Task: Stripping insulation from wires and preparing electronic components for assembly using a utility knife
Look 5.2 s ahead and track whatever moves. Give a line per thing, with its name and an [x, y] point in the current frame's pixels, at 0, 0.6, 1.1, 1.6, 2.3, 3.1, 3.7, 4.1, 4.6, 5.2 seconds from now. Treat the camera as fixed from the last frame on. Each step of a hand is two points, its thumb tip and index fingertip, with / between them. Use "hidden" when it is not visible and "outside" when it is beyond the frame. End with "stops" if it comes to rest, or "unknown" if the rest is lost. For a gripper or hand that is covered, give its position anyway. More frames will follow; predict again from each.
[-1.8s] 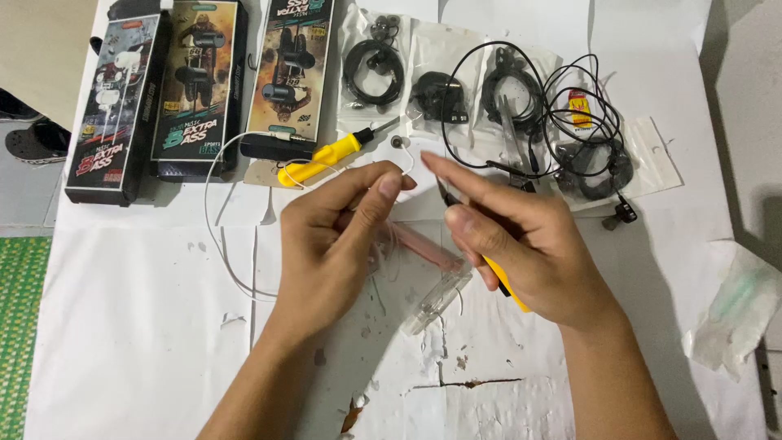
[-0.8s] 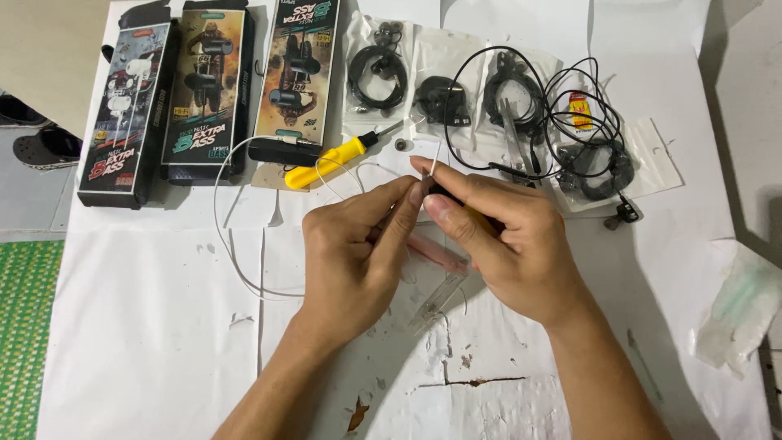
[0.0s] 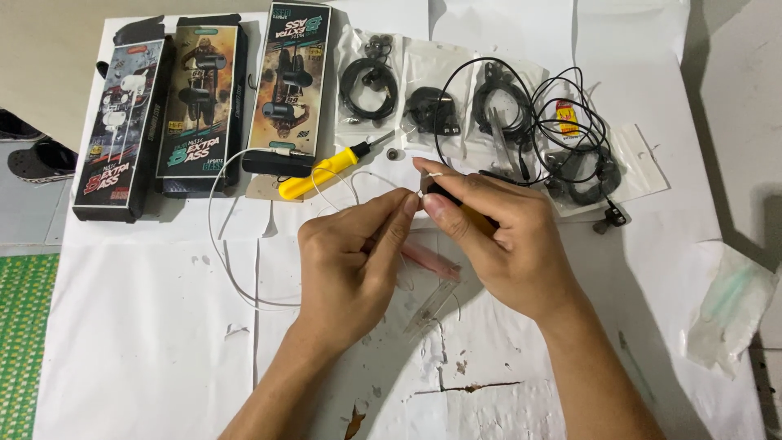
yellow utility knife: [474, 220] [484, 213] [512, 240] [477, 233] [480, 221] [503, 225] [476, 236] [470, 220] [472, 216] [489, 207]
left hand: [413, 205]/[419, 228] [417, 207]/[425, 215] [416, 206]/[427, 207] [415, 214]/[425, 209] [417, 215]/[425, 209] [414, 202]/[422, 196] [403, 202]/[407, 200] [413, 207]/[421, 209] [412, 208]/[421, 211] [420, 207]/[429, 212]
right hand: [433, 205]/[422, 162] [440, 195]/[433, 153] [489, 193]/[463, 143] [434, 228]/[414, 178] [435, 206]/[423, 165] [482, 166]/[475, 118] [437, 221]/[421, 161] [425, 206]/[414, 164] [431, 195]/[421, 156] [443, 183]/[434, 144]

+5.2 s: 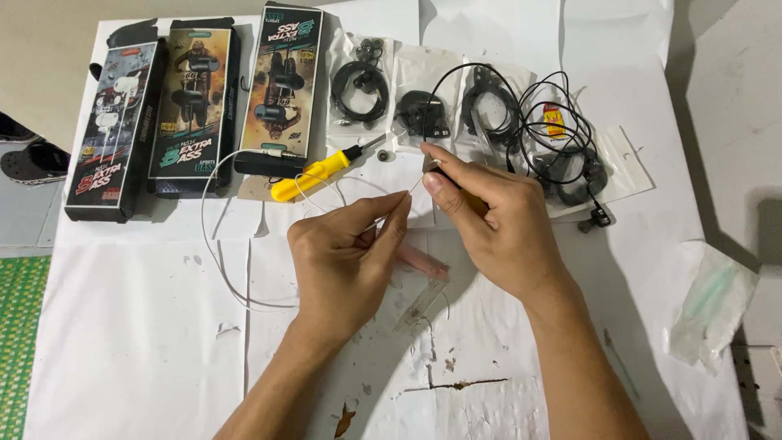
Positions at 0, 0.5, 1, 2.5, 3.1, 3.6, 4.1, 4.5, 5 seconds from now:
yellow utility knife: [475, 207] [519, 191] [515, 231] [496, 244] [497, 244] [497, 243] [501, 239] [492, 244] [526, 244]
left hand: [408, 206]/[417, 211] [392, 211]/[405, 207] [413, 218]/[419, 219] [422, 225]/[424, 219] [403, 208]/[402, 220] [421, 220]/[422, 229] [407, 207]/[405, 216] [405, 199]/[403, 213] [358, 180]/[383, 171]
right hand: [431, 183]/[423, 145] [502, 145]/[502, 113] [466, 197]/[448, 179] [439, 223]/[436, 224] [437, 223]/[437, 224] [439, 223]/[434, 219] [448, 223]/[448, 221] [436, 235]/[438, 239] [486, 208]/[479, 211]

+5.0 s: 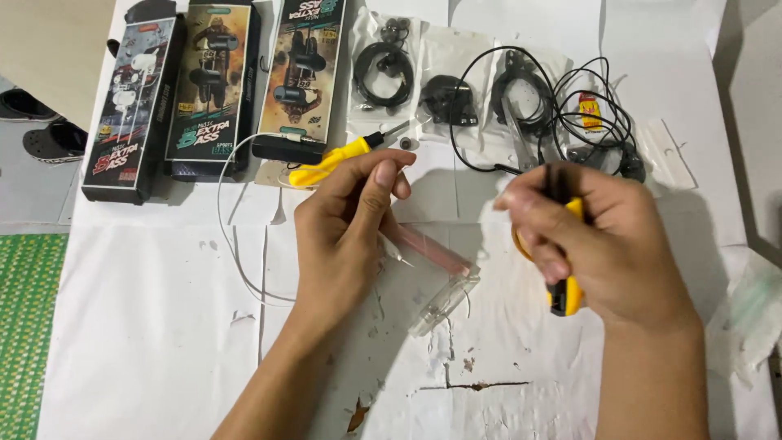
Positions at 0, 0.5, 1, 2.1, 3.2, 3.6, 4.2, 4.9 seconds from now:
yellow utility knife: [563, 244] [631, 227] [541, 243] [510, 239] [493, 233] [492, 237] [495, 236] [509, 229]
left hand: [383, 169]/[410, 160] [398, 176]/[417, 159] [441, 200]/[448, 198] [433, 202]/[434, 205] [426, 189]/[430, 200] [421, 188]/[427, 201] [426, 193]/[433, 209] [440, 203]/[444, 214]
right hand: [520, 203]/[512, 206] [582, 172]/[574, 166] [477, 205]/[464, 201] [454, 231]/[461, 239] [445, 219]/[441, 143] [443, 226]/[459, 181] [447, 225]/[462, 189] [465, 215]/[477, 203]

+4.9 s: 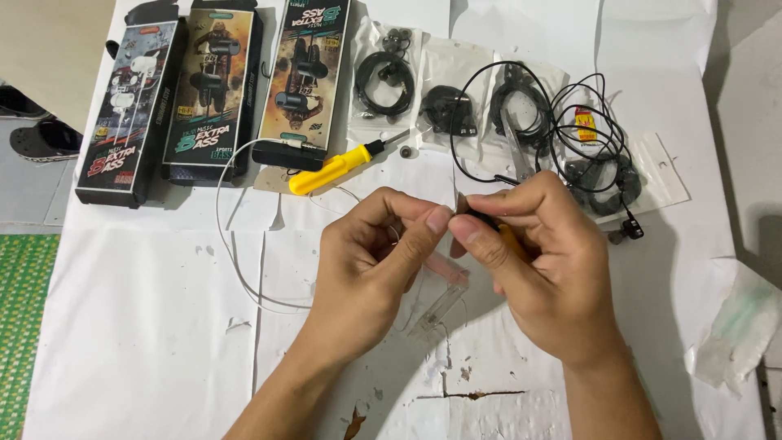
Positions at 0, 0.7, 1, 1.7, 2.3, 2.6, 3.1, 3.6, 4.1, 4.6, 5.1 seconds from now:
right hand: [466, 228]/[478, 216] [465, 250]/[476, 192] [463, 254]/[488, 214] [462, 246]/[488, 204] [459, 255]/[479, 209] [457, 253]/[477, 211] [461, 249]/[482, 226] [459, 244]/[481, 218] [455, 251]/[477, 212] [458, 254]/[466, 203] [459, 255]/[464, 209]

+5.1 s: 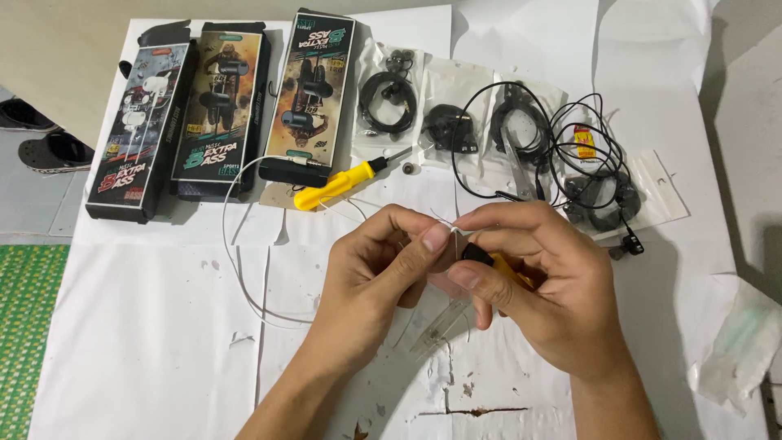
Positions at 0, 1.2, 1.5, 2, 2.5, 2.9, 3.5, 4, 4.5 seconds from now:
yellow utility knife: [507, 271] [502, 267] [500, 264] [562, 256] [503, 254] [499, 266] [513, 330] [513, 330] [546, 308]
white earphone cable: [227, 247] [226, 251] [224, 253] [222, 254] [226, 255] [227, 255] [232, 258] [221, 271] [194, 286]
left hand: [436, 233]/[439, 249] [439, 237]/[437, 253] [438, 236]/[440, 248] [420, 216]/[435, 217] [421, 221]/[445, 206] [420, 223]/[440, 195] [442, 252]/[460, 224] [446, 244]/[448, 242] [384, 228]/[388, 219]
right hand: [461, 272]/[466, 227] [461, 262]/[469, 239] [461, 251]/[466, 234] [547, 185]/[555, 162] [480, 231]/[475, 185] [498, 213]/[479, 185] [484, 211]/[486, 212] [484, 232]/[485, 224] [538, 318]/[566, 290]

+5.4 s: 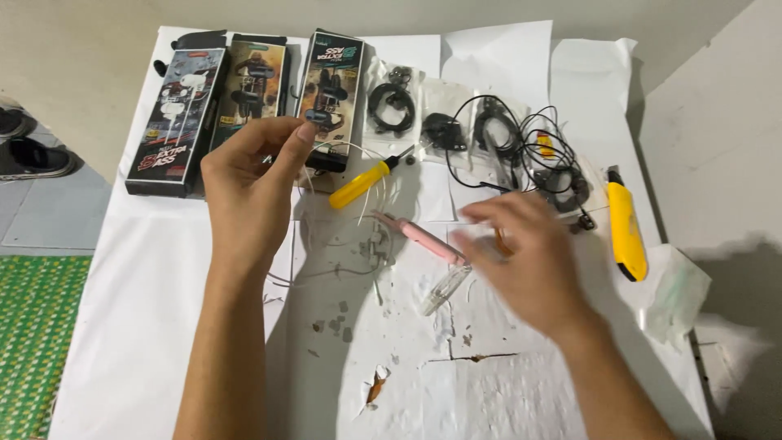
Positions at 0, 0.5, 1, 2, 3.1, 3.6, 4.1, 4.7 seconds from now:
yellow utility knife: [626, 226] [626, 226] [626, 226] [626, 226] [629, 220] [498, 259] [474, 180] [447, 184]
white earphone cable: [305, 244] [313, 224] [289, 229] [213, 228] [256, 226] [257, 225] [247, 223] [257, 191]
pink pen-shaped tool: [426, 241] [496, 184] [332, 195] [472, 171] [473, 250] [473, 250] [466, 203] hidden
left hand: [308, 127]/[312, 133] [218, 104]/[234, 106] [241, 108]/[252, 114] [400, 177]/[407, 186] [402, 165]/[412, 150] [390, 158]/[397, 156] [375, 149]/[391, 148] [394, 153]/[400, 137]
right hand: [456, 241]/[463, 214] [486, 193]/[496, 181] [342, 192]/[329, 201] [424, 167]/[426, 159] [610, 209]/[639, 178] [476, 270]/[501, 274] [457, 191]/[474, 190] [435, 158]/[409, 127]

